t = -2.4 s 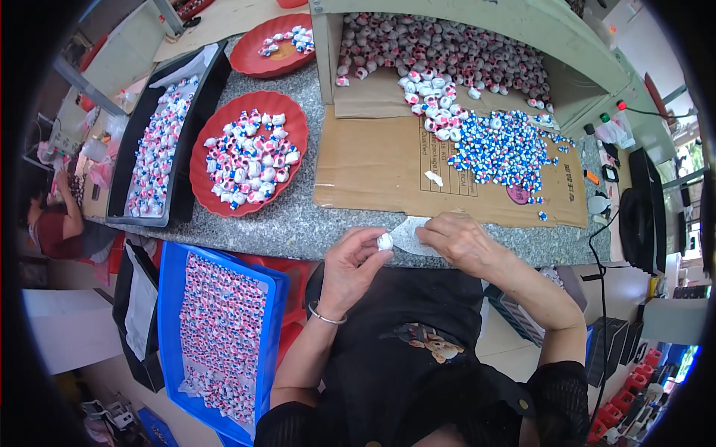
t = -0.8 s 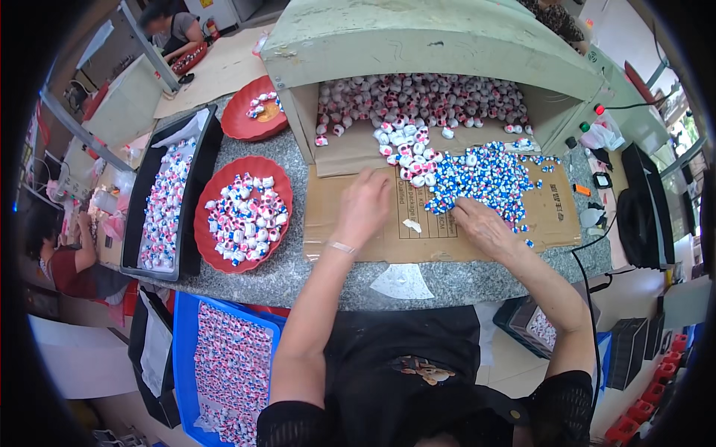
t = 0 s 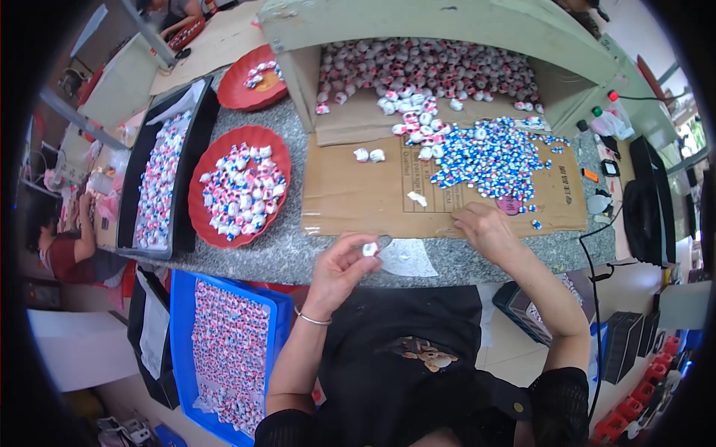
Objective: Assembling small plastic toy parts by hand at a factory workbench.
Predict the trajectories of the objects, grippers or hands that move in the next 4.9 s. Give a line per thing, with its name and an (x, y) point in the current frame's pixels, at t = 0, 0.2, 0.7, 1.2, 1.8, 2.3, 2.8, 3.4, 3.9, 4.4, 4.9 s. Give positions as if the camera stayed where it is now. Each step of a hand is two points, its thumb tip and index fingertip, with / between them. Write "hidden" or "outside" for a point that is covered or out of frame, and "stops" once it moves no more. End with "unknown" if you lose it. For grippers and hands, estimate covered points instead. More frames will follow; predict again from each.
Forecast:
white and pink toy head: (370, 249) (373, 259) (374, 258) (407, 269) hidden hidden hidden hidden hidden hidden hidden
small blue toy body: hidden (454, 226) (437, 243) (417, 263) hidden hidden hidden hidden hidden hidden hidden
white and pink toy head: (377, 155) (377, 155) (377, 155) (377, 155) (377, 155) (387, 161) (359, 256) (403, 266) (378, 248) hidden hidden
small blue toy body: hidden hidden (479, 225) (479, 225) (485, 227) hidden hidden (411, 258) (391, 245) hidden hidden
white and pink toy head: (361, 154) (361, 154) (361, 154) (361, 154) (361, 154) (361, 154) (361, 154) (361, 154) (361, 154) (361, 154) (363, 194)
left hand: (372, 260)/(374, 239) (376, 270)/(377, 249) (376, 269)/(372, 249) (406, 277)/(412, 259) (286, 186)/(282, 165) (395, 171)/(389, 155) (364, 269)/(362, 243) (402, 273)/(403, 256) (367, 247)/(374, 234) (261, 179)/(254, 167) (339, 167)/(338, 150)
right hand: (461, 223)/(458, 216) (457, 233)/(456, 227) (420, 262)/(411, 254) (420, 269)/(413, 261) (489, 234)/(479, 225) (480, 224)/(478, 218) (428, 263)/(411, 254) (416, 264)/(411, 257) (410, 266)/(401, 241) (451, 205)/(446, 191) (438, 187)/(431, 177)

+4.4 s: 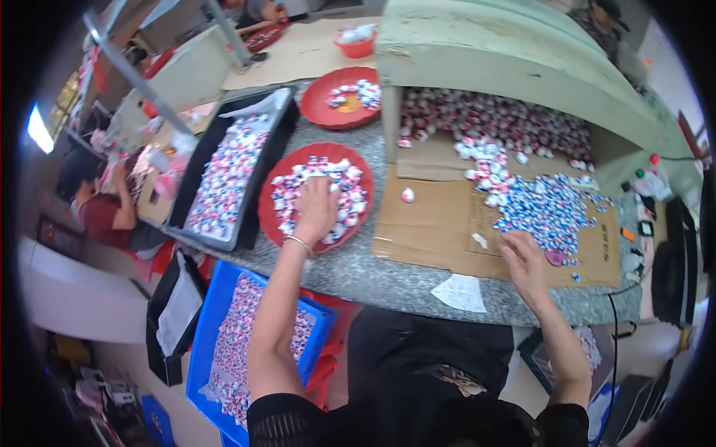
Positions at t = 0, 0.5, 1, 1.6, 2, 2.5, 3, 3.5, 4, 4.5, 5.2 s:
white and pink toy head: (407, 196) (420, 232) (433, 272) (444, 286) (435, 290) (437, 289) (454, 308) hidden hidden hidden hidden
small blue toy body: hidden hidden hidden hidden hidden (464, 289) (463, 310) hidden hidden hidden hidden
left hand: (334, 195)/(329, 183) (412, 199)/(414, 184) (429, 279)/(437, 261) (438, 294)/(446, 276) (434, 301)/(437, 282) (437, 298)/(437, 280) (455, 311)/(467, 300) (350, 224)/(351, 201) (484, 190)/(488, 179) (444, 260)/(450, 245) (485, 205)/(484, 193)
right hand: (506, 251)/(504, 238) (497, 233)/(493, 223) (512, 263)/(505, 254) (516, 275)/(514, 269) (490, 295)/(484, 285) (472, 294)/(467, 286) (468, 311)/(463, 301) (510, 245)/(502, 231) (513, 259)/(511, 247) (516, 273)/(518, 268) (525, 278)/(523, 273)

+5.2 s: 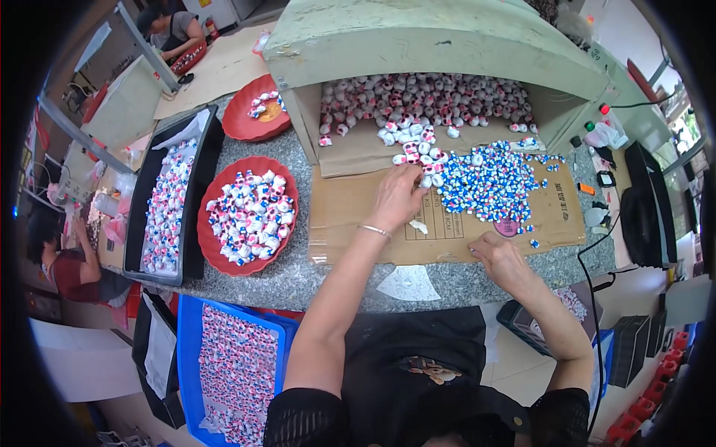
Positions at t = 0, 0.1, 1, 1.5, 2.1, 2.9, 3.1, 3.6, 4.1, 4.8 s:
white and pink toy head: (426, 181) (425, 181) (376, 286) (407, 302) hidden hidden hidden hidden hidden hidden
small blue toy body: hidden hidden (412, 279) (417, 301) hidden hidden hidden hidden hidden hidden
white and pink toy head: hidden hidden hidden hidden hidden (378, 226) (356, 270) (385, 284) (409, 297) hidden
small blue toy body: hidden hidden hidden hidden hidden (441, 262) (434, 266) (416, 278) (418, 298) hidden
left hand: (420, 188)/(417, 176) (425, 186)/(423, 172) (381, 294)/(376, 278) (409, 305)/(419, 290) (279, 218)/(270, 200) (378, 231)/(378, 217) (357, 278)/(354, 258) (387, 293)/(382, 276) (407, 302)/(421, 290) (367, 185)/(369, 173)
right hand: (478, 254)/(475, 249) (477, 255)/(474, 250) (422, 283)/(417, 277) (423, 301)/(415, 293) (458, 217)/(451, 211) (449, 266)/(448, 259) (426, 288)/(419, 282) (421, 283)/(418, 276) (421, 301)/(414, 295) (453, 220)/(443, 208)

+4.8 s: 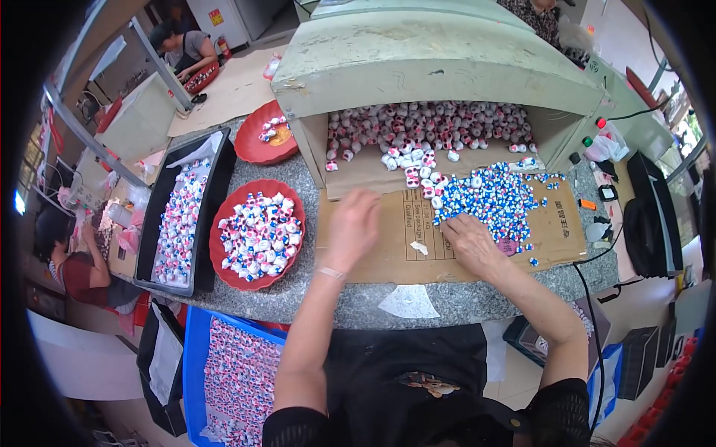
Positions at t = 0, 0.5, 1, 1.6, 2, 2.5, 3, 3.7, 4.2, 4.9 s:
white and pink toy head: hidden hidden (365, 208) (367, 296) (368, 300) (407, 308) (399, 303) hidden hidden hidden
small blue toy body: hidden hidden hidden (438, 277) (428, 288) (415, 302) (409, 304) hidden hidden hidden
white and pink toy head: hidden hidden hidden hidden hidden hidden hidden hidden (386, 272) (378, 302)
small blue toy body: hidden hidden hidden hidden hidden hidden hidden hidden (464, 266) (439, 291)
left hand: (372, 207)/(373, 195) (402, 184)/(402, 172) (363, 210)/(366, 198) (364, 303)/(363, 285) (372, 311)/(365, 291) (405, 313)/(402, 299) (393, 306)/(398, 295) (427, 198)/(431, 188) (385, 274)/(387, 257) (381, 313)/(378, 296)
right hand: (455, 239)/(445, 228) (445, 259)/(440, 250) (432, 245)/(436, 242) (442, 284)/(441, 276) (426, 307)/(422, 302) (420, 306)/(415, 301) (421, 302)/(416, 294) (476, 263)/(472, 254) (468, 272)/(467, 266) (425, 304)/(420, 299)

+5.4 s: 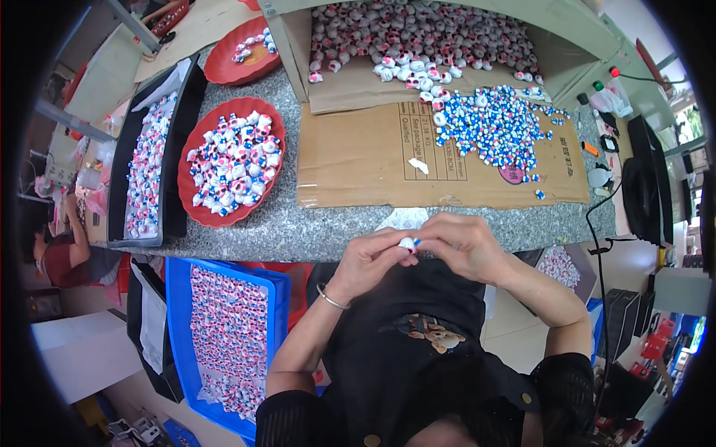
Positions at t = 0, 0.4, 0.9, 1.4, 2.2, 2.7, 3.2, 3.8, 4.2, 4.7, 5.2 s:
white and pink toy head: (406, 244) (367, 214) hidden hidden hidden hidden hidden hidden hidden hidden hidden
small blue toy body: (416, 242) (380, 213) hidden hidden hidden hidden hidden hidden hidden hidden hidden
white and pink toy head: hidden hidden hidden hidden (360, 217) (375, 230) (408, 247) hidden hidden hidden hidden
small blue toy body: hidden hidden hidden hidden hidden (411, 222) (418, 247) hidden hidden hidden hidden
white and pink toy head: hidden hidden hidden hidden hidden hidden hidden hidden hidden (383, 116) (357, 227)
small blue toy body: hidden hidden hidden hidden hidden hidden hidden hidden hidden (441, 210) (423, 218)
left hand: (406, 251)/(416, 234) (364, 221)/(368, 206) (380, 128)/(382, 116) (414, 108)/(422, 98) (363, 227)/(364, 203) (378, 241)/(373, 221) (405, 249)/(422, 236) (324, 140)/(324, 119) (393, 96)/(399, 80) (386, 121)/(388, 107) (361, 241)/(357, 216)
right hand: (423, 244)/(415, 232) (431, 215)/(424, 206) (464, 172)/(452, 157) (478, 196)/(471, 184) (432, 235)/(421, 225) (424, 230)/(417, 221) (423, 250)/(415, 241) (460, 168)/(453, 158) (475, 191)/(468, 182) (450, 214)/(446, 208) (424, 231)/(413, 223)

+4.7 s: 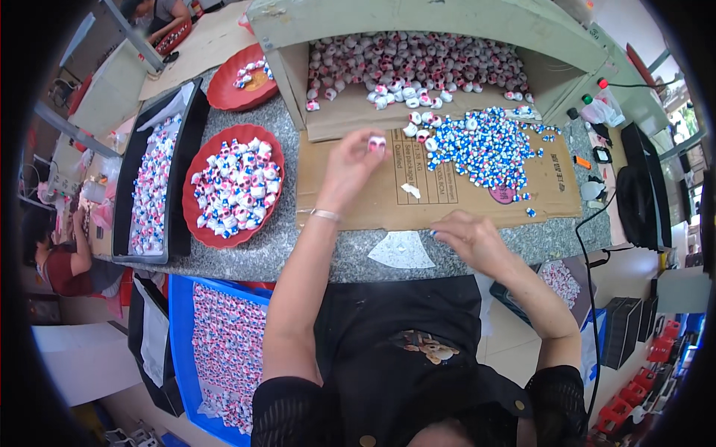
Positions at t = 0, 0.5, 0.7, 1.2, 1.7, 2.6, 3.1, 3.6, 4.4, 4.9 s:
white and pink toy head: (377, 143) (354, 250) (375, 249) (402, 267) hidden hidden hidden hidden hidden hidden
small blue toy body: (433, 232) (416, 240) (409, 244) (411, 266) hidden hidden hidden hidden hidden hidden
white and pink toy head: hidden hidden hidden hidden hidden (361, 216) (356, 251) (394, 260) (356, 246) (307, 225)
small blue toy body: hidden hidden hidden hidden hidden (452, 201) (430, 226) (403, 255) (352, 247) (307, 234)
left hand: (380, 148)/(382, 135) (357, 262)/(353, 239) (379, 259)/(373, 241) (399, 270)/(415, 259) (285, 182)/(279, 156) (361, 225)/(361, 205) (359, 264)/(354, 241) (392, 268)/(391, 250) (348, 253)/(357, 234) (306, 240)/(304, 208)
right hand: (442, 236)/(438, 229) (417, 252)/(406, 245) (415, 248)/(409, 242) (414, 270)/(406, 259) (435, 173)/(431, 167) (457, 212)/(452, 201) (420, 257)/(403, 246) (410, 258)/(402, 254) (520, 300)/(515, 297) (437, 275)/(441, 269)

